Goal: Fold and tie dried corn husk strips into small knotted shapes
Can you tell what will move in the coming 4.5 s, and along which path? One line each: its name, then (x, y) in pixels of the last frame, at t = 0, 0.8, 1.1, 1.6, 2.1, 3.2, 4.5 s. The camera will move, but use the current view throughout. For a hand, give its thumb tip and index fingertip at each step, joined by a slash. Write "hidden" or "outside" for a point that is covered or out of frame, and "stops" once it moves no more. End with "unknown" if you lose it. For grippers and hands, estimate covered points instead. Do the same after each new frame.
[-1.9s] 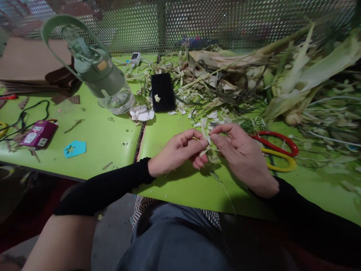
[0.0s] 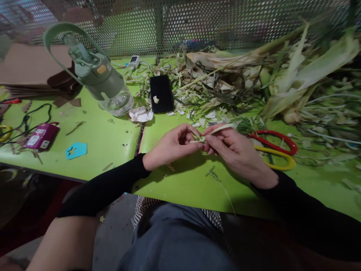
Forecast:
left hand: (212, 145)/(198, 140) (204, 139)/(201, 135) (206, 139)/(203, 136) (204, 139)/(200, 134) (208, 150)/(206, 147) (204, 143)/(202, 137) (207, 143)/(200, 139)
right hand: (204, 136)/(200, 136) (201, 140)/(204, 148) (199, 146)/(205, 157) (197, 147)/(210, 154) (208, 135)/(209, 140) (204, 135)/(210, 134) (201, 134)/(202, 136)

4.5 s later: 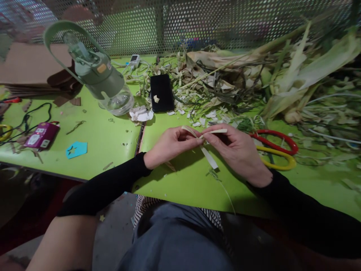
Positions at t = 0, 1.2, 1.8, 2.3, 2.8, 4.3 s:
knotted pale corn husk strip: (201, 138) (199, 129) (202, 129) (201, 131) (200, 131) (206, 130)
left hand: (207, 142)/(201, 139) (198, 132)/(204, 125) (198, 127)/(202, 125) (210, 131)/(201, 129) (204, 129)/(198, 130) (198, 137)/(205, 125)
right hand: (201, 134)/(202, 136) (206, 128)/(208, 132) (214, 128)/(215, 127) (198, 137)/(206, 131) (197, 140)/(202, 151) (212, 130)/(212, 121)

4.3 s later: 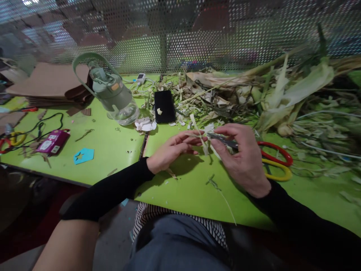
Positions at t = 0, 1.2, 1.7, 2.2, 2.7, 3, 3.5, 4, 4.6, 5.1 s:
knotted pale corn husk strip: (204, 141) (204, 143) (202, 143) (196, 152) (198, 145) (201, 142) (197, 145) (202, 142) (202, 143) (201, 145)
left hand: (197, 147)/(203, 136) (207, 146)/(205, 143) (203, 143)/(204, 138) (200, 169)/(215, 139) (203, 143)/(201, 141) (205, 145)/(200, 141) (205, 147)/(197, 142) (205, 144)/(200, 142) (203, 142)/(199, 141) (208, 149)/(203, 145)
right hand: (209, 141)/(209, 133) (209, 149)/(201, 146) (208, 147)/(203, 148) (200, 150)/(194, 143) (203, 151)/(200, 153) (206, 142)/(205, 144) (200, 151)/(196, 151) (205, 141)/(209, 139) (204, 144)/(206, 139) (204, 145)/(205, 145)

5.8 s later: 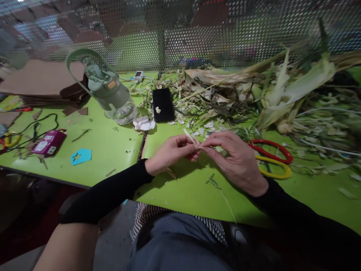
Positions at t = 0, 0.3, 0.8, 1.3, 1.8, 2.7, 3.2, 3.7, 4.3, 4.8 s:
left hand: (207, 145)/(197, 148) (204, 153)/(200, 152) (207, 144)/(200, 155) (203, 146)/(199, 155) (208, 145)/(204, 153) (203, 153)/(206, 148) (204, 152)/(206, 145) (205, 152)/(203, 141) (208, 152)/(201, 140) (207, 150)/(202, 143)
right hand: (203, 147)/(200, 146) (203, 146)/(199, 147) (203, 146)/(202, 145) (206, 143)/(204, 137) (205, 147)/(200, 144) (205, 151)/(202, 152) (205, 150)/(204, 152) (207, 149)/(204, 151) (207, 149)/(205, 151) (203, 148)/(209, 144)

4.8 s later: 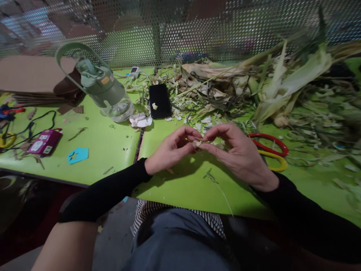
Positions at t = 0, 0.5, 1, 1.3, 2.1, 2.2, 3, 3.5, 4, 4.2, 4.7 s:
knotted pale corn husk strip: (199, 143) (202, 138) (201, 138) (208, 139) (200, 135) (202, 135) (200, 139) (205, 142) (209, 144) (206, 144) (203, 141)
left hand: (204, 145)/(199, 138) (199, 136)/(195, 129) (198, 142)/(198, 135) (201, 141)/(205, 133) (198, 130)/(202, 131) (198, 131)/(201, 133) (200, 136)/(201, 137) (204, 149)/(201, 131) (202, 159)/(209, 141) (211, 162)/(208, 142) (206, 143)/(198, 140)
right hand: (200, 143)/(206, 139) (200, 143)/(196, 134) (202, 134)/(202, 132) (206, 129)/(212, 129) (202, 130)/(204, 130) (201, 130)/(202, 133) (201, 133)/(202, 136) (200, 133)/(201, 138) (211, 128)/(208, 138) (209, 130)/(205, 136) (205, 133)/(203, 127)

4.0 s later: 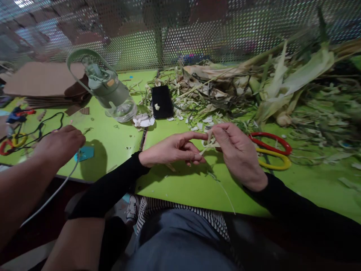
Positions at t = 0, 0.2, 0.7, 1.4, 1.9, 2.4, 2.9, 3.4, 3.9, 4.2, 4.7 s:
knotted pale corn husk strip: (210, 142) (207, 142) (204, 139) (207, 152) (201, 137) (202, 138) (203, 138) (202, 138) (204, 137) (202, 137) (202, 140)
left hand: (203, 157)/(210, 140) (212, 159)/(209, 141) (206, 141)/(199, 139) (209, 151)/(205, 149) (205, 141)/(199, 139) (207, 142)/(201, 138) (201, 134)/(200, 137) (199, 131)/(197, 136) (203, 129)/(198, 135) (213, 142)/(203, 139) (213, 144)/(200, 139)
right hand: (211, 126)/(209, 137) (210, 128)/(206, 135) (206, 132)/(204, 126) (202, 133)/(204, 136) (201, 136)/(205, 145) (203, 135)/(207, 142) (201, 134)/(204, 135) (200, 137)/(202, 138) (202, 136)/(204, 137) (203, 134)/(207, 133) (200, 135)/(205, 139)

